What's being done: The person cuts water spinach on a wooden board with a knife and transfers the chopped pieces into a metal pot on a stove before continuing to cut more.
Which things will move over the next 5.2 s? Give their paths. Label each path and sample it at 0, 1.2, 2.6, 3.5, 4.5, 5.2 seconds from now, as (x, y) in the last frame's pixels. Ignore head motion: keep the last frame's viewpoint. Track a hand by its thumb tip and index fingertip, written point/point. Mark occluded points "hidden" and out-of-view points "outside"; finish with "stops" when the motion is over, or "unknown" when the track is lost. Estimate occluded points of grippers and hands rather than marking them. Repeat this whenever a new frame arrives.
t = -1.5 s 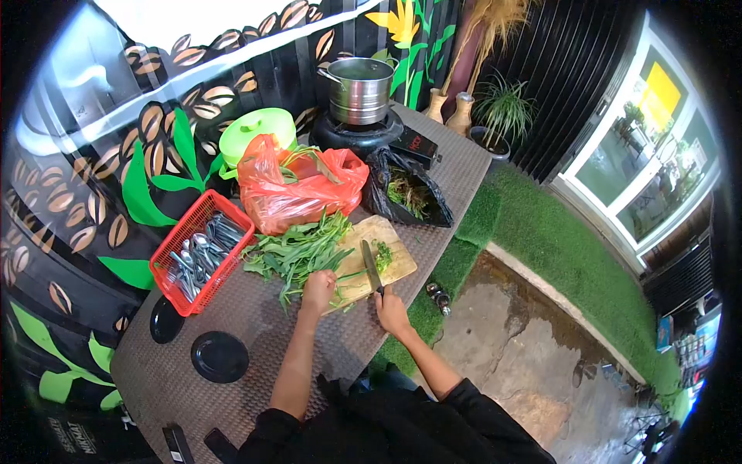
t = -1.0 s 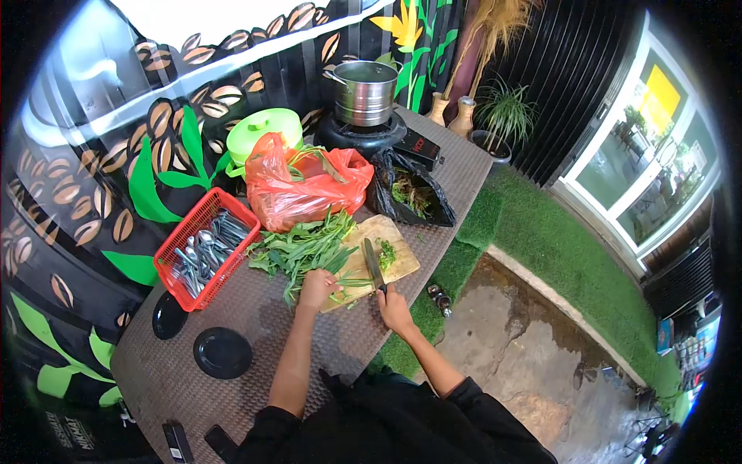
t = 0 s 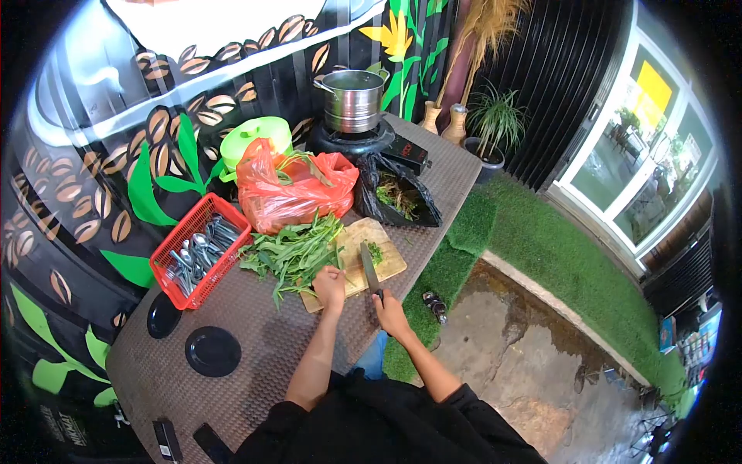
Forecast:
kitchen knife: (370, 270) (364, 266) (358, 256) stops
left hand: (340, 267)/(336, 268) (348, 273)/(349, 269) (351, 266)/(352, 264) stops
right hand: (375, 292)/(382, 296) (372, 288)/(382, 284) (368, 280)/(374, 276) (367, 281)/(373, 277) (363, 282)/(370, 280) (371, 280)/(375, 276)

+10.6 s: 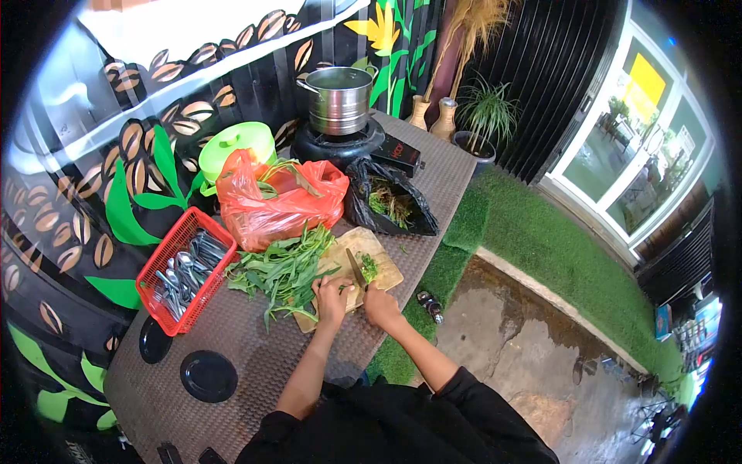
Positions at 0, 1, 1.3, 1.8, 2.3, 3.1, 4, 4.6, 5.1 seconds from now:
right hand: (368, 297)/(375, 286) (360, 295)/(366, 288) (361, 297)/(366, 292) (361, 305)/(367, 300) (366, 299)/(373, 294) (359, 300)/(365, 294) (358, 306)/(364, 300) (357, 305)/(361, 298) (357, 300)/(361, 294)

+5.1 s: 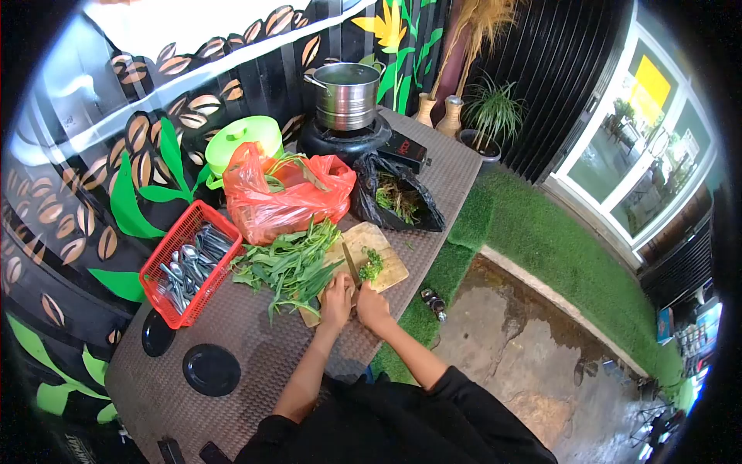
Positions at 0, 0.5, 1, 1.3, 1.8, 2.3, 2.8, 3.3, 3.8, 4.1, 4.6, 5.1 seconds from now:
kitchen knife: (351, 264) (356, 268) (353, 268) (353, 269) (353, 268) (354, 268) (355, 272) (345, 295) (362, 283) (363, 280) (359, 270) (357, 265)
small bunch of water spinach stems: (350, 287) (353, 283) (351, 283) (349, 281) (350, 283) (349, 287) (324, 318) (334, 300) (339, 299) (345, 282) stops
left hand: (347, 285)/(346, 277) (354, 280)/(351, 273) (352, 283)/(351, 274) (352, 278)/(348, 270) (353, 280)/(351, 275) (348, 285)/(352, 280) (316, 317)/(318, 307) (331, 299)/(328, 291) (345, 301)/(342, 291) (344, 284)/(341, 277) (352, 282)/(349, 276) (352, 281)/(350, 277)
right hand: (362, 295)/(367, 288) (369, 294)/(375, 288) (363, 297)/(369, 294) (364, 300)/(370, 294) (365, 298)/(369, 292) (361, 293)/(371, 291) (363, 293)/(373, 292) (355, 318)/(364, 315) (367, 305)/(376, 305) (369, 301)/(378, 299) (371, 296)/(378, 290) (368, 291)/(373, 286)

